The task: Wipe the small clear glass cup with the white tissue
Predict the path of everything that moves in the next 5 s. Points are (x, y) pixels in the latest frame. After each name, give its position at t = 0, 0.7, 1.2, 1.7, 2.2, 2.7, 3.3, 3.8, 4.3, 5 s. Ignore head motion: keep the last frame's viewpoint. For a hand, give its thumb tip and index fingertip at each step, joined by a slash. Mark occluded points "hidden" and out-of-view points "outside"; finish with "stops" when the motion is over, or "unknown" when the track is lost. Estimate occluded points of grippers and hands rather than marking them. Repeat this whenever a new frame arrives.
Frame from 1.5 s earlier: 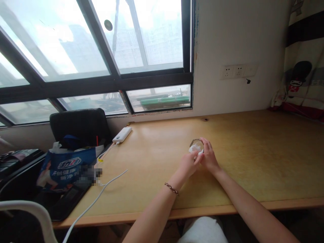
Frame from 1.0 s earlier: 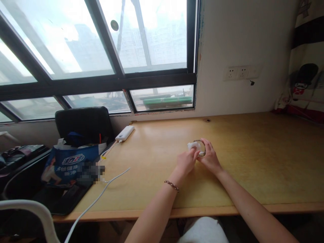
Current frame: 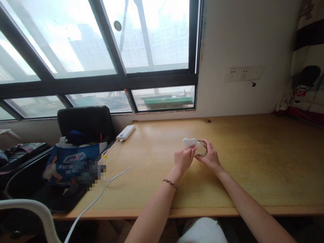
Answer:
small clear glass cup: (201, 148) (199, 149) (200, 149) (198, 151) (195, 156) (198, 151) (194, 156) (194, 156) (196, 153) (194, 157)
white tissue: (190, 143) (194, 150) (195, 149) (187, 144) (186, 146) (186, 147) (184, 145) (182, 147) (185, 147) (182, 148)
left hand: (195, 150)/(194, 150) (190, 144)/(198, 149) (191, 145)/(198, 146) (186, 143)/(193, 144) (192, 150)/(192, 154) (184, 143)/(190, 150) (192, 151)/(192, 152) (193, 151)/(188, 155) (189, 151)/(191, 153) (191, 151)/(186, 155)
right hand: (196, 155)/(203, 140) (196, 156)/(202, 140) (196, 156)/(203, 140) (195, 157)/(200, 142) (193, 162)/(194, 146) (195, 157)/(200, 143) (193, 162)/(195, 146) (192, 164)/(193, 148) (192, 161)/(197, 146) (191, 165)/(194, 148)

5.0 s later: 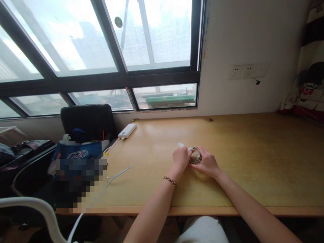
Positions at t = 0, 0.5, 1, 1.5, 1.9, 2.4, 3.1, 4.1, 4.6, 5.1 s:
small clear glass cup: (195, 156) (195, 156) (195, 156) (199, 150) (199, 150) (200, 148) (217, 134) (234, 130) (238, 131) (238, 131)
white tissue: (183, 146) (184, 146) (184, 146) (182, 145) (193, 150) (191, 149) (192, 146) (192, 143) (194, 144) (195, 147)
left hand: (192, 150)/(187, 153) (190, 152)/(190, 153) (189, 154)/(189, 154) (189, 146)/(190, 152) (190, 144)/(196, 148) (196, 148)/(196, 150) (197, 149)/(197, 148) (193, 144)/(195, 146) (193, 144)/(194, 151) (192, 146)/(192, 145)
right hand: (192, 164)/(196, 147) (191, 164)/(195, 148) (191, 164)/(195, 148) (195, 156)/(203, 142) (195, 156)/(204, 141) (196, 155)/(204, 139) (214, 139)/(216, 137) (231, 132)/(233, 128) (200, 144)/(198, 144) (202, 146)/(203, 146)

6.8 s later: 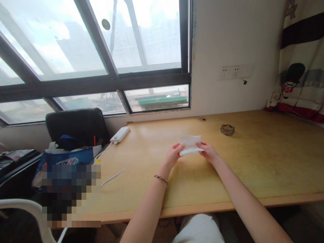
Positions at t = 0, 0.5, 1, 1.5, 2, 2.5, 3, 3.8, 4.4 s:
white tissue: (191, 145) (189, 146) (191, 146) (195, 152) (193, 151) (190, 148) (191, 147) (193, 150) (189, 146)
left hand: (185, 146)/(186, 145) (180, 147)/(180, 145) (181, 149)/(181, 149) (189, 148)/(190, 146) (193, 153)/(186, 140) (190, 150)/(179, 137) (191, 154)/(195, 150) (194, 156)/(197, 156) (192, 152)/(195, 153)
right hand: (197, 145)/(196, 143) (199, 147)/(196, 147) (200, 144)/(200, 148) (199, 147)/(199, 141) (203, 140)/(202, 135) (196, 146)/(190, 149) (198, 142)/(193, 141) (200, 142)/(201, 137) (194, 150)/(188, 148)

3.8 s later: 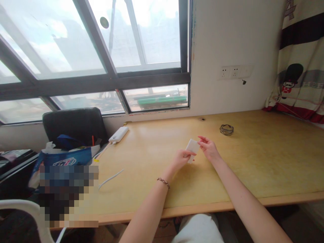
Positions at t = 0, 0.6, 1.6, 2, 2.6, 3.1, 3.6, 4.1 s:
white tissue: (192, 150) (188, 146) (191, 150) (194, 147) (193, 146) (188, 150) (189, 148) (208, 150)
left hand: (193, 155)/(197, 156) (191, 152)/(194, 153) (193, 156)/(197, 155) (193, 158)/(197, 158) (188, 147)/(189, 148) (180, 147)/(179, 146) (189, 154)/(190, 157) (191, 157)/(194, 158)
right hand: (199, 142)/(200, 137) (193, 150)/(187, 148) (196, 145)/(189, 143) (201, 139)/(197, 136) (200, 141)/(196, 136) (200, 142)/(199, 140) (190, 153)/(186, 153) (212, 156)/(208, 156)

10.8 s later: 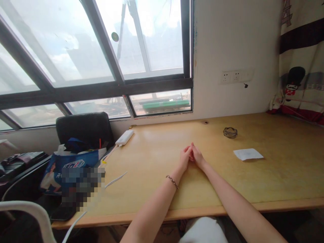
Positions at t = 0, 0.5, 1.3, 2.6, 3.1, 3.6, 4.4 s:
small clear glass cup: (230, 133) (230, 133) (230, 133) (230, 133) (230, 133) (232, 131) (205, 125)
white tissue: (248, 155) (248, 155) (248, 155) (247, 153) (216, 155) (184, 157) (178, 158)
left hand: (193, 146)/(196, 149) (193, 150)/(197, 151) (192, 151)/(196, 152) (191, 150)/(194, 153) (212, 144)/(214, 146) (238, 138)/(238, 131) (204, 132)/(205, 131)
right hand: (192, 143)/(191, 155) (191, 148)/(190, 161) (190, 150)/(189, 162) (218, 146)/(230, 144) unknown

